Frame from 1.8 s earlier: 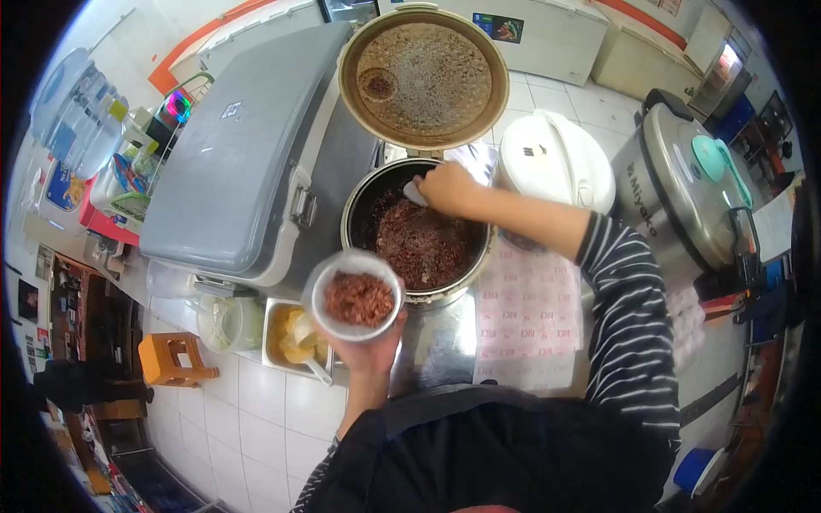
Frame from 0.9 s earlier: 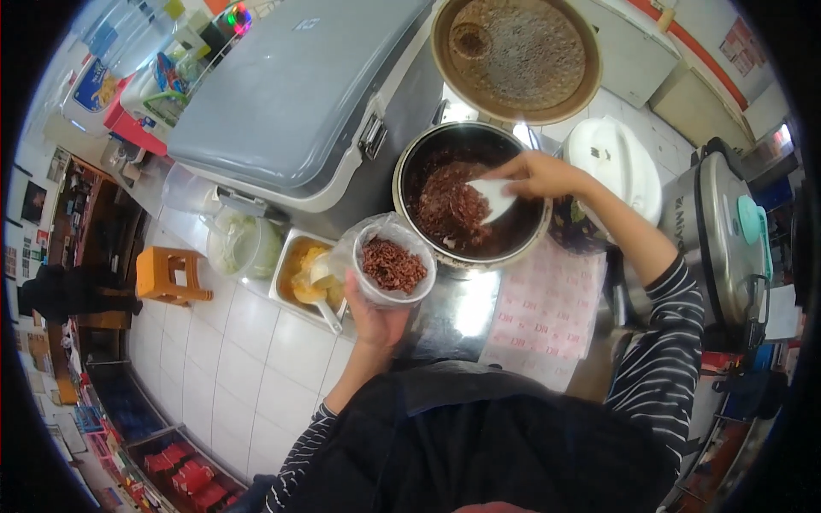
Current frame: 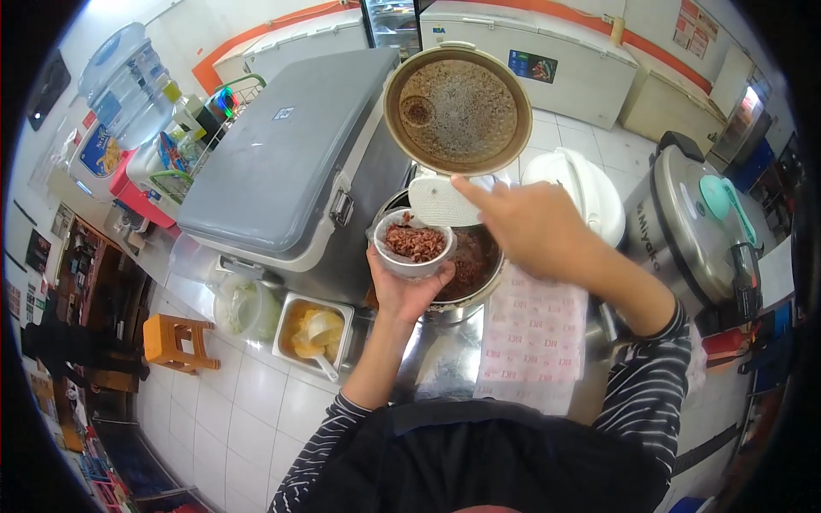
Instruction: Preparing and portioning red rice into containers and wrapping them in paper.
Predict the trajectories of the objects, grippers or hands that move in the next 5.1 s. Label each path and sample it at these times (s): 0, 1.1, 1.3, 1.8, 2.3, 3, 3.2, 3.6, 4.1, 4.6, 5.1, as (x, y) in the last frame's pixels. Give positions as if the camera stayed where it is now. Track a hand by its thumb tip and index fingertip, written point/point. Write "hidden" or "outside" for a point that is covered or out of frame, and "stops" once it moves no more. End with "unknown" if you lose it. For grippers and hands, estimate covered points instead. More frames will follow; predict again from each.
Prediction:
white rice paddle: (459, 200) (434, 239) (428, 241) (439, 256) stops
plastic-lined portion cup: (414, 244) (416, 263) (409, 267) (458, 308) (564, 342) (529, 354) (551, 339) (586, 350) (607, 364) stops
printed rice wrapper sheet: (535, 340) (535, 340) (535, 340) (535, 340) (535, 340) (535, 340) (535, 340) (535, 340) (532, 353) (524, 372) (523, 363)
left hand: (375, 236)/(417, 218) (376, 246)/(424, 234) (363, 252)/(409, 237) (429, 304)/(455, 282) (507, 394)/(496, 357) (499, 409)/(493, 369) (494, 423)/(505, 387) (494, 416)/(504, 392) (502, 386)/(499, 382) (483, 404)/(487, 399) (520, 405)/(535, 378)
right hand: (487, 222)/(463, 186) (457, 252)/(449, 248) (457, 244)/(449, 238) (481, 300)/(467, 294) (557, 345)/(568, 326) (520, 365)/(534, 335) (551, 343)/(560, 319) (608, 341)/(591, 330) (558, 387)/(573, 361) (546, 407)/(544, 402) (546, 344)/(553, 337)

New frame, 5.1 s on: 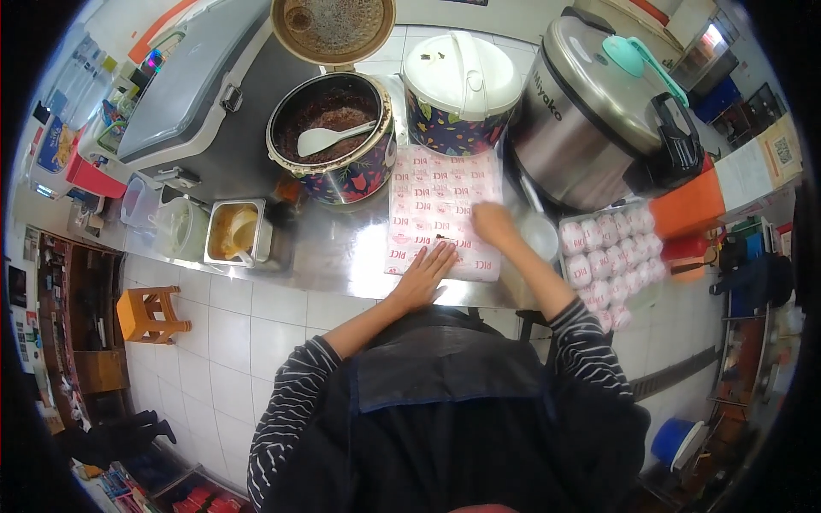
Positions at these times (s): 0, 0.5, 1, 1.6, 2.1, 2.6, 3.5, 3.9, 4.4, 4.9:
left hand: (447, 287)/(455, 254) (446, 270)/(456, 250) (436, 268)/(440, 257) (432, 264)/(428, 259) (431, 251)/(426, 247) (435, 232)/(440, 218) (422, 261)/(425, 244) (426, 249)/(419, 247) (436, 260)/(437, 253) (437, 259)/(431, 236)
right hand: (468, 222)/(474, 216) (456, 227)/(456, 219) (457, 270)/(448, 262) (484, 249)/(479, 242) (477, 242)/(479, 238) (475, 241)/(481, 236) (457, 261)/(458, 250) (451, 249)/(458, 252) stops

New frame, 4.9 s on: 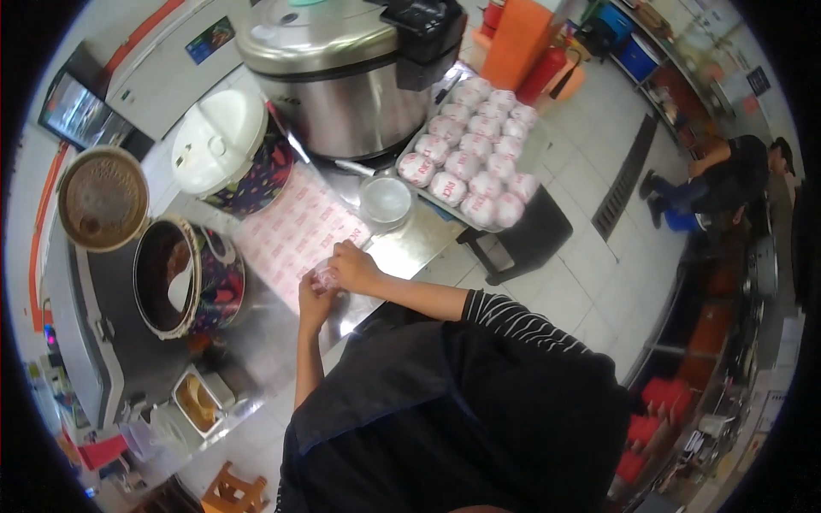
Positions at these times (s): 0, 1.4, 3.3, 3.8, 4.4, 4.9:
white rice paddle: (181, 285) (181, 285) (175, 292) (194, 295) (200, 276) (192, 269)
plastic-lined portion cup: (385, 203) (385, 203) (230, 370) (219, 375) (211, 368) (230, 362)
printed rice wrapper sheet: (325, 277) (525, 153) hidden hidden hidden hidden
left hand: (335, 286)/(316, 272) (321, 281)/(293, 263) (202, 373)/(214, 346) (193, 385)/(207, 346) (180, 388)/(196, 341) unknown
right hand: (333, 275)/(335, 272) (507, 137)/(538, 130) (173, 275)/(181, 271) (188, 281)/(192, 275) (189, 267)/(191, 259) (189, 252)/(199, 246)

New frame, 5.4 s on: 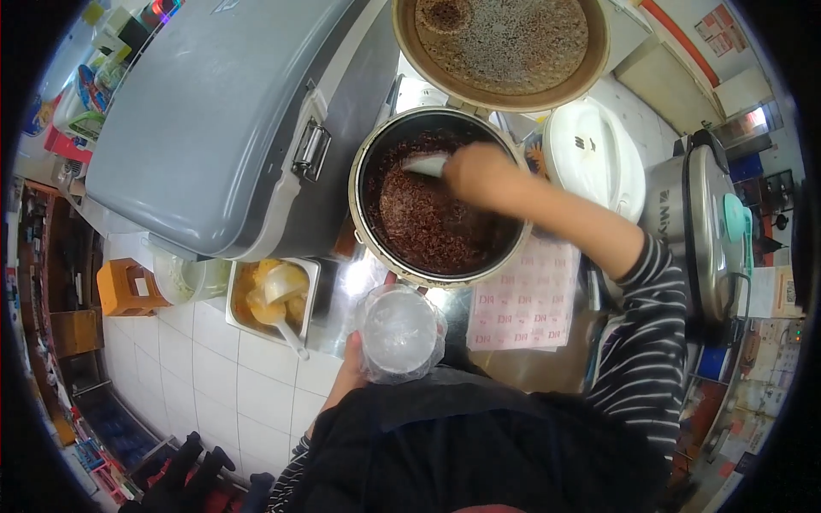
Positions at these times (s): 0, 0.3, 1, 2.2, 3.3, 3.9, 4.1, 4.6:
white rice paddle: (430, 165) (409, 168) (457, 226) (483, 167) (418, 216) (429, 236) (432, 235) (408, 273)
plastic-lined portion cup: (393, 331) (399, 332) (386, 330) (396, 237) (348, 322) (347, 310) (338, 315) (362, 272)
right hand: (459, 194)/(464, 196) (439, 201)/(440, 201) (476, 210)/(479, 203) (493, 169)/(513, 180) (439, 202)/(438, 192) (445, 226)/(426, 218) (450, 222)/(430, 216) (457, 282)/(417, 261)

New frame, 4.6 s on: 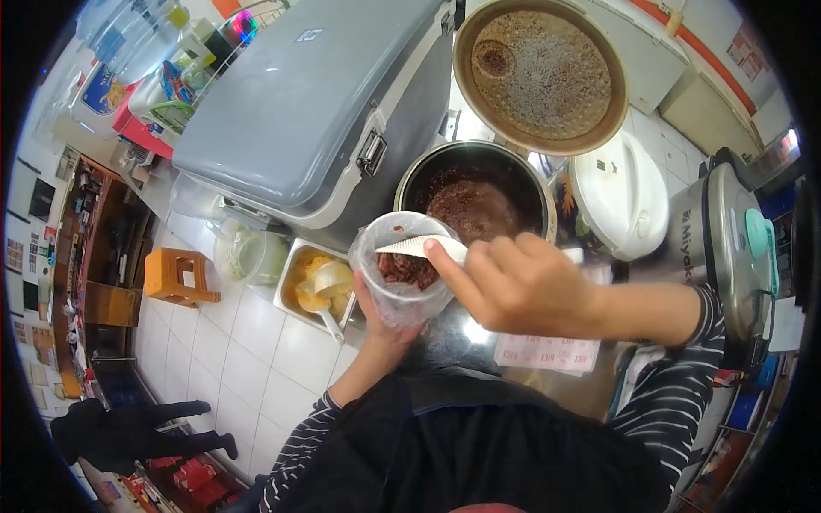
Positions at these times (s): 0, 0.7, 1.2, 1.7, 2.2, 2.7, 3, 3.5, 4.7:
white rice paddle: (439, 248) (471, 205) (471, 259) (478, 257) (446, 206) (439, 234) (476, 203) (464, 257) (464, 236)
plastic-lined portion cup: (405, 267) (385, 294) (407, 324) (387, 318) (411, 271) (421, 266) (375, 298) hidden (403, 296)
left hand: (350, 264)/(394, 231) (376, 277)/(399, 255) (354, 298)/(400, 281) (351, 303)/(389, 276) (355, 270)/(397, 238) (367, 257)/(412, 233) (354, 281)/(383, 256) unknown
right hand: (476, 258)/(445, 234) (507, 210)/(490, 193) (480, 243)/(475, 250) (482, 241)/(465, 243) (468, 207)/(449, 190) (498, 236)/(468, 210) (492, 182)/(486, 185) (467, 238)/(460, 240) (479, 218)/(465, 210)

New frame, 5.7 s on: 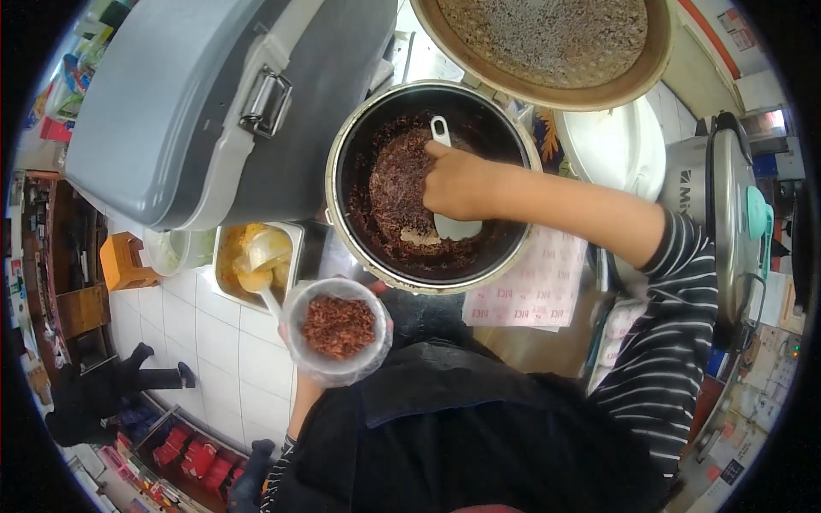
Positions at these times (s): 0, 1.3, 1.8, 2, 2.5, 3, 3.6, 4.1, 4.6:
white rice paddle: (455, 223) (418, 211) (328, 260) (325, 273) (415, 221) (463, 174) (421, 125) stops
plastic-lined portion cup: hidden hidden (335, 288) (331, 280) (358, 355) (422, 355) (634, 314) (528, 256) (531, 293)
stack of printed rice wrappers: (532, 285) (532, 285) (532, 285) (532, 285) (532, 285) (532, 285) (532, 285) (528, 266) (523, 302)
right hand: (445, 199)/(452, 202) (423, 196)/(409, 188) (366, 297)/(326, 286) (398, 385)/(334, 396) (415, 316)/(386, 284) (502, 256)/(482, 221) (661, 326)/(648, 292) (506, 269)/(533, 242) (514, 305)/(547, 276)

